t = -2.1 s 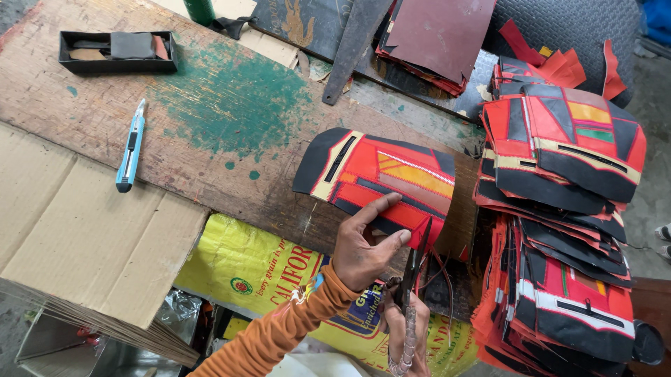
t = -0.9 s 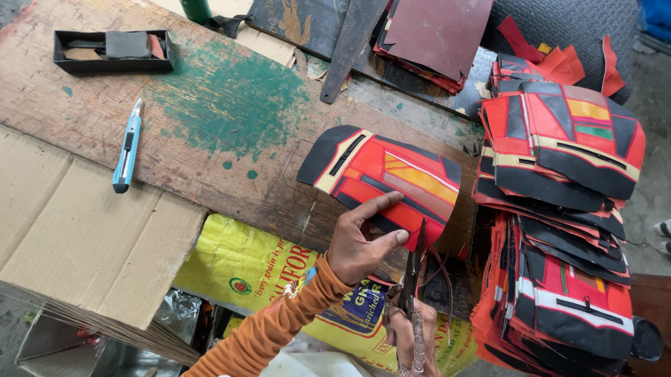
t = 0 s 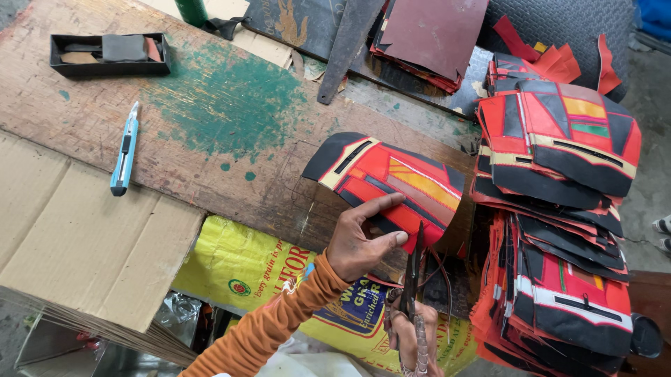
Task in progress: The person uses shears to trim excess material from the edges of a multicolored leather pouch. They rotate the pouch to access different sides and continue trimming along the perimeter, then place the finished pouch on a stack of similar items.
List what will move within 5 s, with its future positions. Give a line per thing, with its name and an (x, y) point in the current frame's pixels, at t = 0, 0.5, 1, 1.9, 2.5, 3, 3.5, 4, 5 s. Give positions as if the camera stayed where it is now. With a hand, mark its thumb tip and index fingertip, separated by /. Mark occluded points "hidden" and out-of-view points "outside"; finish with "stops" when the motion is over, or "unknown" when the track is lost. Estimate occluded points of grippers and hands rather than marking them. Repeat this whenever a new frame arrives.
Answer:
multicolored leather pouch panel: (386, 186) (378, 183) (376, 183) (362, 178) (362, 178) (363, 173) (362, 173) (360, 180) (361, 185)
shears with wrapped handle: (409, 295) (403, 306) (403, 305) (385, 303) (390, 305) (383, 327) (383, 322) (356, 304) (355, 299)
left hand: (404, 238)/(403, 199) (400, 230)/(395, 193) (399, 231)/(397, 195) (409, 376)/(370, 295) (378, 311)/(378, 264) (339, 203)/(341, 195) (336, 225)/(333, 213) (337, 236)/(337, 220) (339, 242)/(341, 226)
right hand: (397, 313)/(391, 318) (390, 318)/(381, 325) (391, 316)/(384, 325) (378, 316)/(375, 328) (377, 317)/(375, 334) (365, 346)/(367, 345) (356, 346)/(361, 345) (347, 330)/(345, 335) (343, 318)/(341, 321)

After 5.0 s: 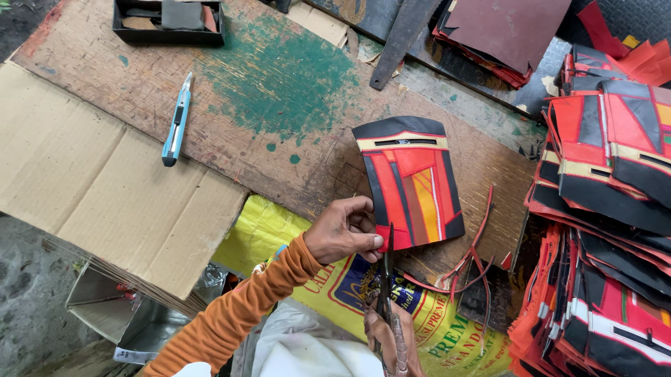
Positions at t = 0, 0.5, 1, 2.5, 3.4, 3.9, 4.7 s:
multicolored leather pouch panel: (409, 182) (412, 184) (420, 177) (421, 200) (414, 179) (418, 189) (421, 194)
shears with wrapped handle: (385, 296) (387, 298) (397, 287) (399, 303) (408, 287) (407, 295) (411, 302)
left hand: (379, 240)/(381, 222) (383, 244)/(386, 226) (393, 236)/(395, 217) (398, 260)/(395, 257) (407, 238)/(410, 233) (406, 248)/(410, 243) (411, 256)/(413, 255)
right hand: (371, 314)/(368, 317) (376, 321)/(373, 325) (387, 314)/(383, 321) (387, 328)/(383, 331) (397, 307)/(393, 310) (395, 318)/(390, 319) (400, 324)/(395, 326)

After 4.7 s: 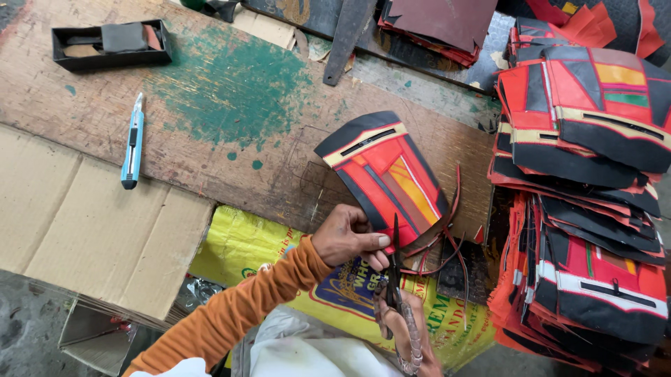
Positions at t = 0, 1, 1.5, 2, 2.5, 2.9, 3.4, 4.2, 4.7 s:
multicolored leather pouch panel: (385, 179) (387, 178) (388, 178) (399, 176) (399, 174) (393, 172) (392, 172) (395, 170) (393, 162)
shears with wrapped handle: (393, 287) (392, 287) (395, 285) (397, 280) (397, 280) (400, 298) (401, 297) (402, 298) (394, 295)
left hand: (383, 240)/(387, 240) (383, 239)/(385, 237) (386, 238)/(388, 236) (391, 234)/(394, 232) (393, 232)/(395, 229) (395, 231)/(398, 231) (395, 231)/(399, 230) (397, 229)/(398, 228) (399, 342)/(380, 272)
right hand: (385, 309)/(381, 312) (382, 306)/(380, 312) (384, 301)/(380, 305) (386, 299)/(383, 304) (385, 301)/(381, 305) (391, 320)/(388, 327) (390, 316)/(387, 324) (387, 306)/(385, 319) (380, 308)/(381, 317)

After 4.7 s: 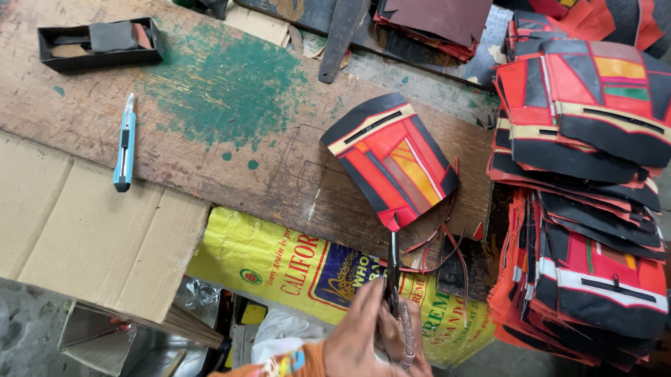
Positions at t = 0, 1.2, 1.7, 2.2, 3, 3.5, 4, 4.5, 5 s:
multicolored leather pouch panel: (391, 160) (394, 156) (404, 158) (348, 137) (321, 159) (318, 138) (335, 129) (332, 131) (345, 145)
shears with wrapped handle: (393, 293) (412, 279) (424, 266) (429, 260) (401, 193) (416, 231) (396, 264) (392, 263) (392, 259)
left hand: (399, 341)/(379, 272) (347, 157)/(322, 121) (364, 151)/(329, 113) (316, 105)/(297, 74) (280, 188)/(281, 181) (343, 176)/(343, 159) (360, 166)/(347, 134) (360, 166)/(345, 137) (376, 184)/(363, 160)
right hand: (380, 307)/(381, 316) (398, 294)/(402, 316) (409, 283)/(412, 306) (412, 275)/(407, 294) (376, 206)/(380, 218) (386, 254)/(390, 260) (382, 294)/(374, 285) (378, 288)/(374, 282) (379, 270)/(375, 268)

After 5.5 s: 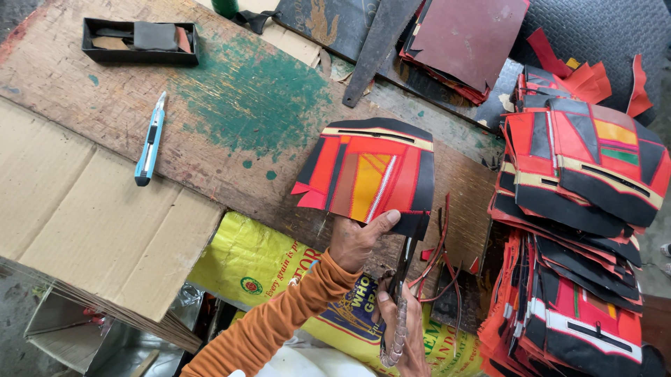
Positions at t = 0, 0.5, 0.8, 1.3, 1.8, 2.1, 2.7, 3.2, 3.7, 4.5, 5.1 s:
multicolored leather pouch panel: (368, 174) (369, 173) (370, 175) (370, 174) (374, 175) (376, 177) (382, 179) (385, 179) (384, 180) (378, 178) (379, 178)
shears with wrapped handle: (397, 285) (397, 284) (400, 283) (402, 287) (406, 289) (407, 290) (409, 293) (410, 294) (410, 296) (401, 299) (404, 299)
left hand: (396, 215)/(386, 192) (397, 214)/(387, 192) (399, 218)/(392, 197) (400, 224)/(393, 204) (401, 221)/(394, 199) (401, 222)/(395, 200) (402, 224)/(399, 200) (405, 224)/(399, 191) (402, 226)/(397, 192) (399, 219)/(395, 188) (399, 217)/(394, 187)
right hand: (384, 292)/(380, 294) (385, 291)/(380, 295) (385, 289)/(380, 297) (388, 288)/(384, 293) (392, 300)/(387, 302) (393, 301)/(387, 304) (396, 308)/(391, 309) (398, 308)/(395, 314) (398, 309)/(395, 315) (388, 318)/(385, 323) (393, 316)/(387, 322)

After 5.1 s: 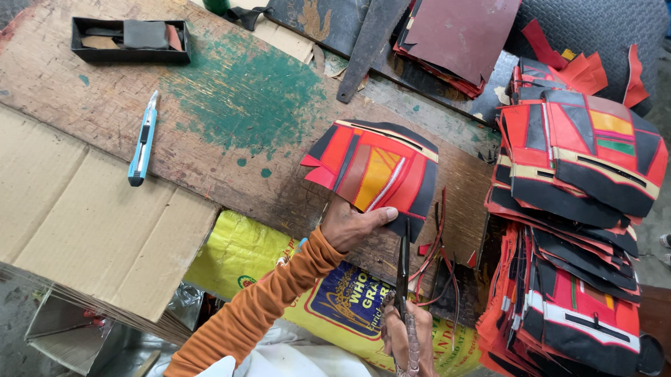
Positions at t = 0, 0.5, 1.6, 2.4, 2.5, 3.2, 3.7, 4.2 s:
multicolored leather pouch panel: (373, 173) (356, 173) (356, 173) (356, 173) (356, 172) (395, 190) (398, 199) (398, 200)
shears with wrapped handle: (402, 294) (387, 290) (409, 305) (388, 295) (390, 297) (379, 321) (365, 306) (367, 307)
left hand: (394, 212)/(390, 181) (390, 302)/(388, 257) (331, 212)/(296, 178) (342, 221)/(334, 204) (358, 227)/(344, 204) (355, 229)/(360, 197) (360, 250)/(367, 210) (363, 252)/(370, 210)
right hand: (391, 311)/(386, 317) (376, 308)/(374, 328) (393, 319)/(393, 332) (378, 309)/(390, 340) (374, 316)/(385, 344) (367, 347)/(361, 350) (352, 320)/(349, 324) (355, 316)/(352, 321)

